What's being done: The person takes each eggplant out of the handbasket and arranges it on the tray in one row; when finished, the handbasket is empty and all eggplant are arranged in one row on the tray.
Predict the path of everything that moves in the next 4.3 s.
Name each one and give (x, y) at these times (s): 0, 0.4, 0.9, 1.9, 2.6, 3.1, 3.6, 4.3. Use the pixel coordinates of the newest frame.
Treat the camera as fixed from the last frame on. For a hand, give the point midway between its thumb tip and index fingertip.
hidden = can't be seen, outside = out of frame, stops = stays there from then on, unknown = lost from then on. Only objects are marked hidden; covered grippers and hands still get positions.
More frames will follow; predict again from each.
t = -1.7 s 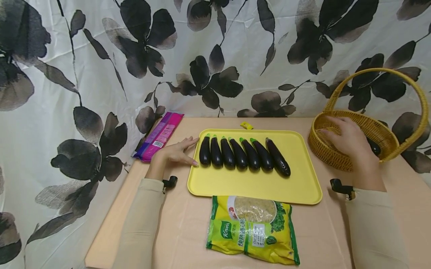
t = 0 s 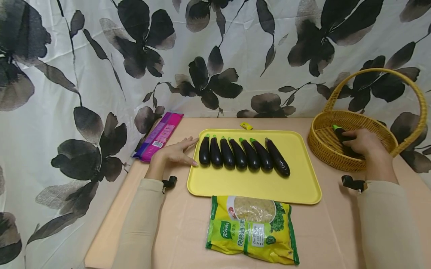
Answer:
dark purple eggplant: (348, 141) (343, 131) (333, 129) (312, 126) (300, 138) (294, 148) (292, 154) hidden
right hand: (344, 138) (341, 128) (330, 123) (309, 123) (295, 134) (289, 145) (285, 151) unknown

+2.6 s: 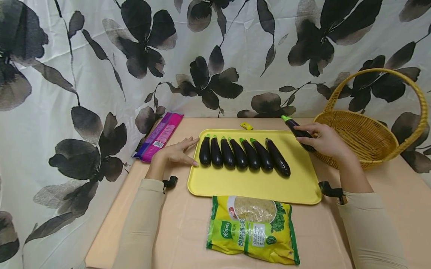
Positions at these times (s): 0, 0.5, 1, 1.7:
dark purple eggplant: (300, 134) (295, 144) (293, 151) hidden
right hand: (296, 133) (290, 144) (286, 151) unknown

